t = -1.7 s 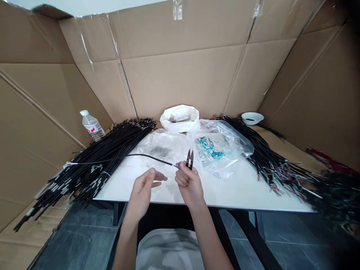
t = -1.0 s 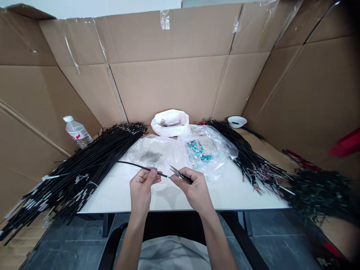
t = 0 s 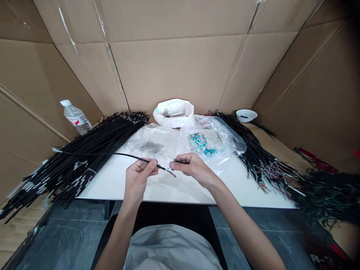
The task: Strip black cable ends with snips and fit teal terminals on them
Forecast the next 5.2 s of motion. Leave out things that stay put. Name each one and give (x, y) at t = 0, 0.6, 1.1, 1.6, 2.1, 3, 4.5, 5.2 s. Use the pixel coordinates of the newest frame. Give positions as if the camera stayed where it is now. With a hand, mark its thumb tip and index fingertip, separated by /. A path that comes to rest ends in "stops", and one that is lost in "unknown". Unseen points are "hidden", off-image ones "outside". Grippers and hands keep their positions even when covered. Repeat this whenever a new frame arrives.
black cable: (120, 154) (119, 159) (116, 166) (116, 157) (112, 160) (110, 167) (107, 180) (106, 179)
black thread snips: (181, 161) (185, 158) (186, 162) (185, 165) (186, 162) (186, 176) (186, 167) (196, 181)
left hand: (158, 159)/(155, 162) (162, 158)/(161, 164) (160, 158)/(157, 164) (157, 155)/(151, 170) (157, 161)/(152, 169) (155, 171)/(152, 173) (156, 183)/(154, 184) (148, 183)/(148, 184)
right hand: (168, 165)/(173, 171) (173, 165)/(177, 170) (172, 165)/(175, 169) (168, 166)/(173, 171) (172, 165)/(177, 170) (179, 177)/(187, 178) (174, 169)/(179, 178) (183, 188)/(191, 188)

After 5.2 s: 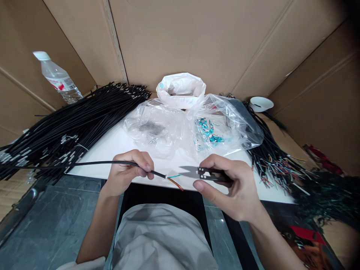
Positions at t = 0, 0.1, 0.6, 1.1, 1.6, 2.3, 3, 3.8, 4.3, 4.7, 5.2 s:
black cable: (91, 163) (91, 162) (90, 157) (89, 158) (88, 158) (90, 155) (86, 176) (89, 163) (90, 151) (91, 155) (93, 161)
black thread snips: (207, 174) (208, 166) (181, 163) (178, 156) (185, 160) (179, 172) (183, 164) (184, 158) (184, 159) (184, 163) (182, 164)
left hand: (148, 170)/(148, 171) (148, 169)/(148, 170) (146, 163)/(148, 163) (148, 168)/(151, 167) (144, 165)/(146, 165) (145, 163)/(146, 166) (142, 165)/(141, 165) (146, 148)/(144, 149) (144, 144)/(141, 147) (151, 141)/(145, 144) (160, 143)/(154, 147)
right hand: (191, 180)/(200, 181) (188, 176)/(194, 173) (167, 174)/(172, 176) (168, 171)/(172, 174) (172, 166)/(174, 173) (163, 181)/(166, 186) (170, 178)/(173, 183) (167, 167)/(170, 169) (166, 165)/(175, 174) (167, 162)/(169, 170) (172, 162)/(173, 166)

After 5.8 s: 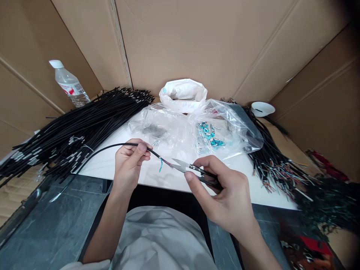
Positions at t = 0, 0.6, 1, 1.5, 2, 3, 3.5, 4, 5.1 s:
black thread snips: (197, 172) (185, 156) (189, 159) (190, 147) (201, 141) (198, 161) (192, 167) (202, 176) (196, 181)
left hand: (148, 143)/(146, 145) (160, 145)/(153, 154) (163, 145)/(149, 167) (157, 146)/(153, 143) (158, 150)/(151, 151) (154, 148)/(150, 151) (161, 153)/(153, 154) (152, 152)/(146, 152) (152, 153)/(147, 154)
right hand: (185, 176)/(192, 175) (176, 158)/(175, 159) (180, 159)/(182, 162) (178, 144)/(187, 157) (182, 144)/(188, 161) (174, 162)/(179, 165) (171, 177)/(178, 177) (196, 179)/(200, 188) (194, 185)/(196, 188)

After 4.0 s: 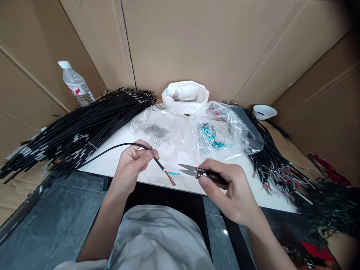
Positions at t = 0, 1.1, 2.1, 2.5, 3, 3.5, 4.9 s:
black thread snips: (202, 174) (197, 179) (189, 177) (188, 177) (187, 177) (181, 173) (170, 169)
left hand: (155, 150)/(148, 150) (155, 151)/(149, 152) (153, 150)/(146, 151) (152, 149)/(146, 154) (152, 150)/(144, 152) (152, 152)/(144, 153) (144, 147)/(136, 149)
right hand: (196, 177)/(200, 186) (194, 183)/(196, 186) (184, 181)/(188, 186) (181, 176)/(188, 192) (185, 178)/(193, 188) (178, 171)/(188, 188) (169, 167)/(180, 187)

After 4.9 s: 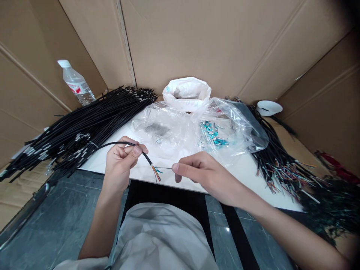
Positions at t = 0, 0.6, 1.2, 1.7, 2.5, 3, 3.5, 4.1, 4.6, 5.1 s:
black cable: (98, 149) (99, 152) (98, 152) (97, 153) (96, 153) (96, 153) (94, 154) (94, 156) (97, 140) (109, 141)
black thread snips: (170, 168) (179, 160) (175, 163) (174, 163) (177, 163) (177, 165) (185, 154) (176, 163) (179, 165) (183, 169)
left hand: (144, 145)/(137, 148) (148, 149)/(140, 150) (148, 148)/(139, 149) (147, 149)/(140, 150) (146, 150)/(139, 151) (145, 150)/(139, 152) (143, 149)/(137, 149) (149, 157)/(141, 156) (151, 153)/(144, 151) (158, 160)/(150, 157)
right hand: (170, 166)/(181, 186) (167, 168)/(177, 167) (172, 168)/(181, 171) (167, 167)/(186, 168) (171, 170)/(173, 171) (170, 172)/(176, 175) (177, 158)/(182, 162) (175, 165)/(179, 165) (178, 168)/(181, 165) (178, 174)/(174, 172)

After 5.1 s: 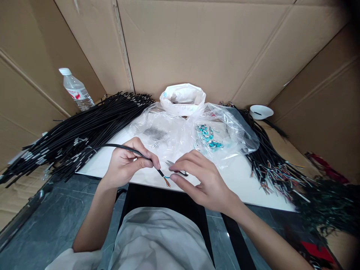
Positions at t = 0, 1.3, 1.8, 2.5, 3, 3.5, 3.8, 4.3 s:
black cable: (108, 145) (106, 154) (104, 148) (103, 149) (107, 150) (108, 138) (108, 138) (106, 139)
left hand: (154, 162)/(147, 160) (168, 161)/(164, 158) (165, 151)/(163, 151) (170, 158)/(163, 154) (174, 159)/(162, 156) (155, 136)/(140, 135) (151, 137)/(139, 136) (158, 141)/(146, 140)
right hand: (173, 176)/(169, 174) (173, 186)/(173, 195) (178, 175)/(180, 185) (180, 176)/(180, 187) (181, 183)/(180, 193) (192, 172)/(189, 178) (222, 135)/(217, 137) (204, 141)/(197, 142)

